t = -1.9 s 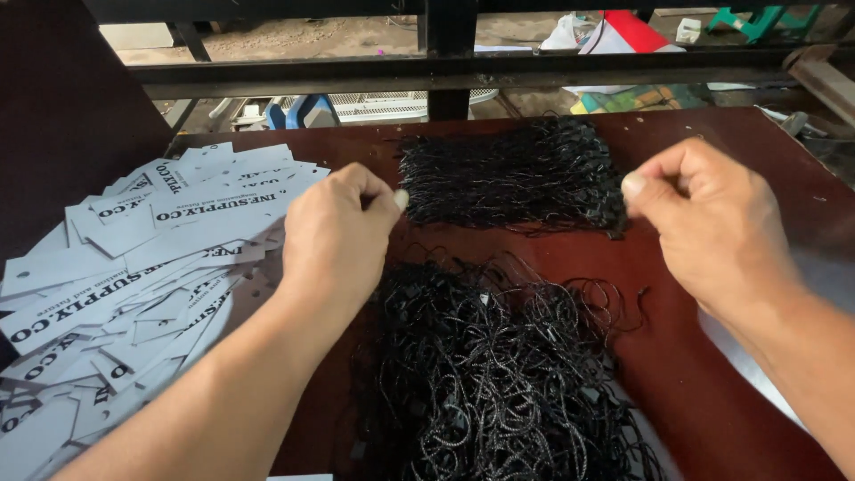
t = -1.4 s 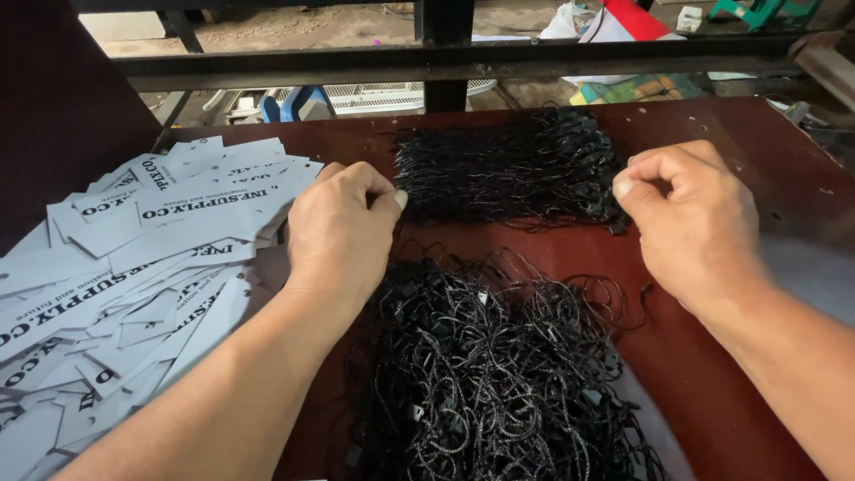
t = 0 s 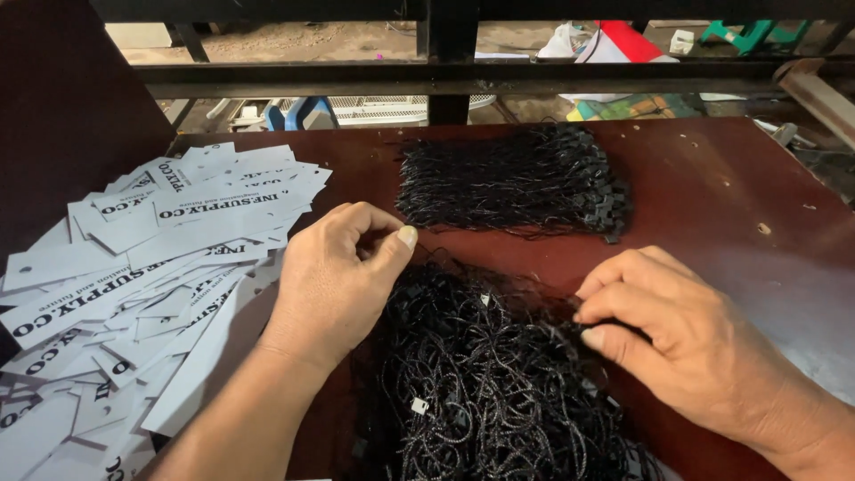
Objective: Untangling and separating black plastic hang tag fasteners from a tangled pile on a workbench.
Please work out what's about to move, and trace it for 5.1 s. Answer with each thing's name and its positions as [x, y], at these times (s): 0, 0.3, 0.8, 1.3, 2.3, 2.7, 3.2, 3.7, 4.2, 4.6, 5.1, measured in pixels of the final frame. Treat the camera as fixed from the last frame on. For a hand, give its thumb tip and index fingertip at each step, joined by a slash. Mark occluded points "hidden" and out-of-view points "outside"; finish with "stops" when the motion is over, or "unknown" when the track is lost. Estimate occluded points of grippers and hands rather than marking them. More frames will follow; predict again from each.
tangled pile of black tag fasteners: [494, 374] [494, 374] [511, 376] [527, 381] [516, 378] [513, 368] [493, 362] [506, 364] [513, 370] [525, 367] [538, 380]
left hand: [407, 233]/[406, 249] [437, 250]/[446, 253] [489, 307]/[498, 269] [525, 281]/[513, 293] [482, 266]/[469, 281] [464, 307]/[468, 303] [352, 69]/[378, 98] [455, 381]/[448, 353] [488, 293]/[482, 307] [523, 304]/[483, 348] [530, 281]/[535, 319]
right hand: [586, 328]/[585, 327] [602, 315]/[596, 303] [600, 312]/[593, 301] [574, 279]/[557, 254] [582, 271]/[566, 259] [564, 285]/[552, 277] [543, 306]/[538, 280] [527, 321]/[518, 299] [541, 299]/[529, 271] [554, 290]/[554, 299] [535, 315]/[527, 324]

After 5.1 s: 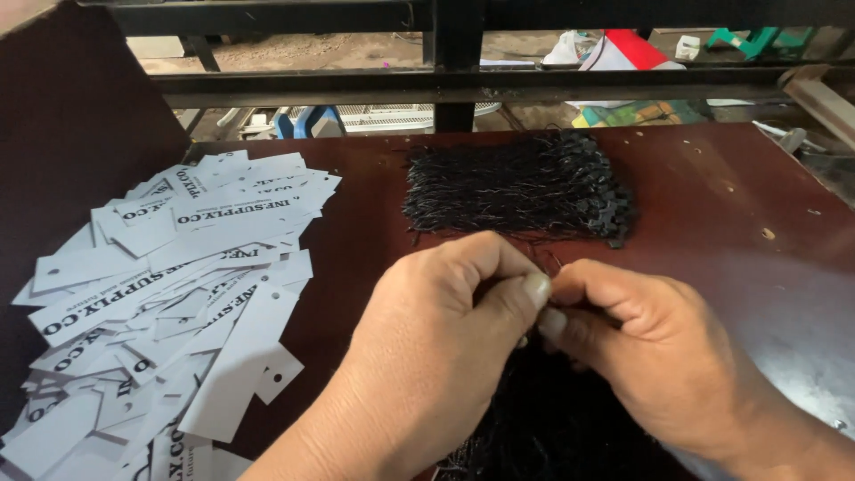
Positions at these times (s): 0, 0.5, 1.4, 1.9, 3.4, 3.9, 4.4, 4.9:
tangled pile of black tag fasteners: [541, 381] [543, 368] [537, 383] [504, 376] stops
black hang tag fastener: [545, 302] [570, 289] [557, 307] [564, 229] [515, 218] [509, 215] [511, 219] hidden
left hand: [532, 282]/[537, 319] [482, 268]/[459, 235] [479, 337]/[472, 360] [505, 236]/[474, 274] [392, 212]/[394, 239] [396, 213]/[394, 231] [406, 215]/[402, 228] [394, 212]/[392, 211]
right hand: [538, 317]/[531, 325] [597, 291]/[591, 287] [640, 261]/[629, 261] [627, 212]/[619, 204] [634, 215]/[628, 212] [625, 208]/[619, 212] [620, 213]/[617, 219] [651, 205]/[642, 189]

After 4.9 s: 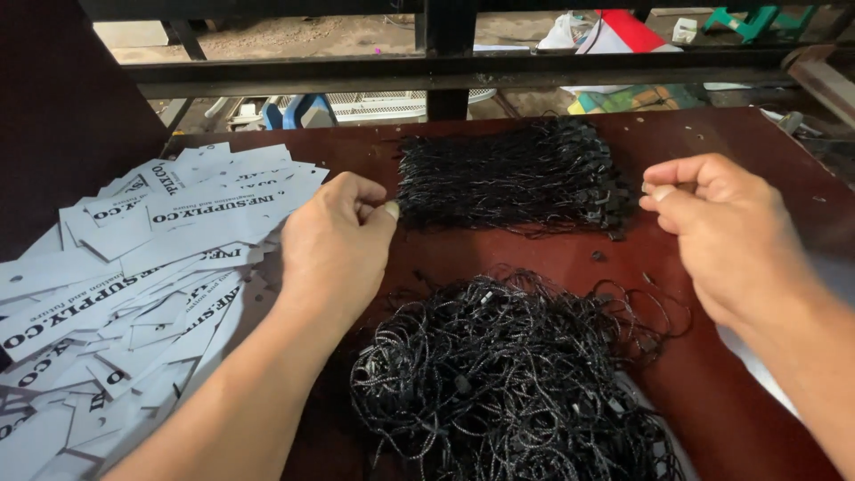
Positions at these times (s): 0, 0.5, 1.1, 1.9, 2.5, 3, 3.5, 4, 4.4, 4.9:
black hang tag fastener: hidden hidden hidden hidden [411, 250] [510, 273] [503, 261] [580, 217] [536, 223] [517, 210]
left hand: [386, 206]/[383, 205] [381, 214]/[387, 220] [380, 216]/[390, 224] [415, 279]/[422, 288] [396, 254]/[396, 257] [494, 267]/[484, 259] [468, 263]/[477, 253] [517, 262]/[524, 287] [409, 224]/[395, 256] [393, 207]/[388, 236]
right hand: [655, 195]/[647, 178] [609, 286]/[583, 273] [617, 283]/[612, 280] [630, 269]/[623, 281] [656, 252]/[647, 243] [527, 286]/[511, 241] [538, 251]/[535, 247] [646, 164]/[668, 149] [660, 218]/[673, 210] [651, 207]/[643, 215]

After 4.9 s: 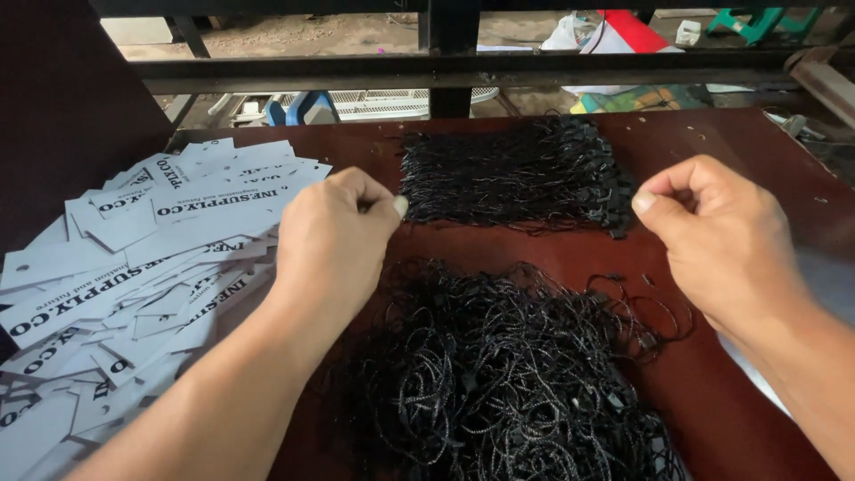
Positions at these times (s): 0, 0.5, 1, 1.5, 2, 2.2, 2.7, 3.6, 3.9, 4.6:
black hang tag fastener: [518, 203] [510, 184] hidden hidden hidden hidden hidden hidden hidden hidden
black hang tag fastener: hidden hidden hidden hidden hidden hidden hidden [407, 249] [398, 250] [513, 279]
left hand: [395, 199]/[389, 228] [393, 185]/[390, 205] [370, 188]/[384, 181] [422, 271]/[413, 283] [420, 273]/[404, 284] [404, 267]/[409, 275] [396, 275]/[415, 269] [394, 248]/[387, 256] [375, 234]/[358, 239] [508, 279]/[506, 257]
right hand: [653, 202]/[645, 210] [633, 183]/[620, 182] [646, 181]/[642, 177] [580, 286]/[585, 297] [582, 294]/[582, 297] [583, 294]/[581, 295] [582, 291]/[581, 294] [582, 291]/[581, 295] [586, 283]/[585, 289] [502, 306]/[504, 273]

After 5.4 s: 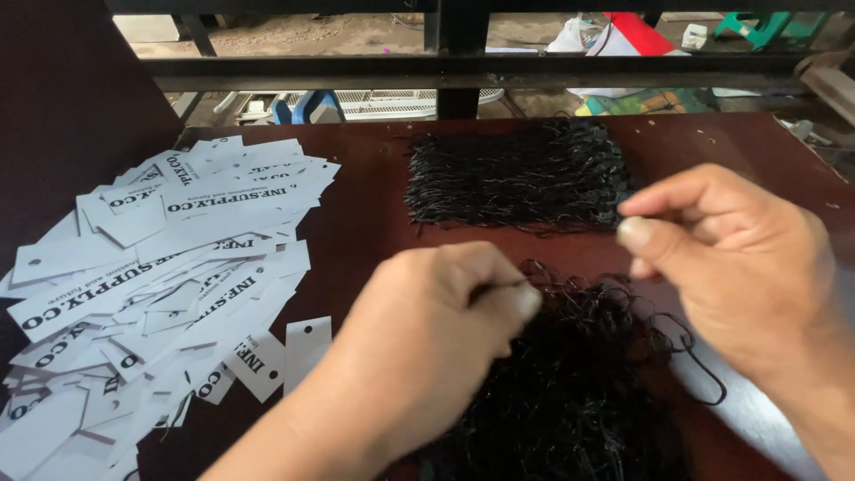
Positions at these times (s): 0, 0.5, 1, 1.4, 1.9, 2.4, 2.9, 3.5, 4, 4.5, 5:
tangled pile of black tag fasteners: [541, 381] [541, 381] [541, 381] [541, 381] [541, 381] [541, 381] [541, 381] [541, 381] [541, 381] [541, 381] [520, 383]
black hang tag fastener: [577, 254] [575, 261] [575, 270] [552, 224] [526, 191] [524, 187] hidden hidden hidden hidden hidden
left hand: [532, 295]/[523, 328] [452, 297]/[445, 305] [587, 333]/[578, 242] [423, 231]/[429, 261] [408, 196]/[416, 204] [412, 191]/[414, 185] [461, 293]/[434, 301] [450, 275]/[442, 270] [509, 348]/[474, 287] [434, 312]/[444, 308] [445, 297]/[432, 300]
right hand: [624, 225]/[628, 210] [695, 210]/[704, 206] [583, 286]/[576, 251] [666, 212]/[678, 202] [637, 184]/[637, 181] [635, 184]/[633, 177] [572, 315]/[561, 301] [604, 304]/[579, 287] [575, 337]/[572, 306] [587, 309]/[590, 313] [599, 288]/[598, 294]

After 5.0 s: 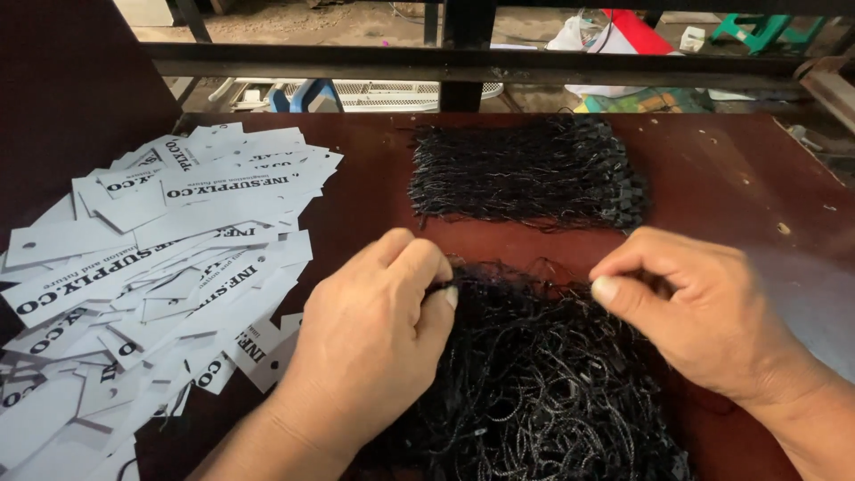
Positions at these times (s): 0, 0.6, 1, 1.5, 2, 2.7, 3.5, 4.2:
tangled pile of black tag fasteners: [528, 377] [506, 377] [514, 375] [518, 376] [529, 382] [545, 395] [548, 379] [539, 386]
black hang tag fastener: [448, 283] [468, 277] [489, 272] [500, 282] [515, 293] [520, 274] [525, 270] [517, 277]
left hand: [446, 292]/[433, 295] [456, 296]/[462, 270] [456, 283]/[469, 267] [449, 281]/[466, 270] [475, 301]/[488, 292] [490, 279]/[524, 252] [440, 288]/[478, 294] [407, 301]/[447, 306]
right hand: [599, 284]/[598, 290] [476, 306]/[467, 267] [523, 282]/[528, 293] [530, 298]/[535, 314] [543, 303]/[537, 302] [534, 296]/[519, 275] [570, 268]/[565, 281] [592, 274]/[565, 277]

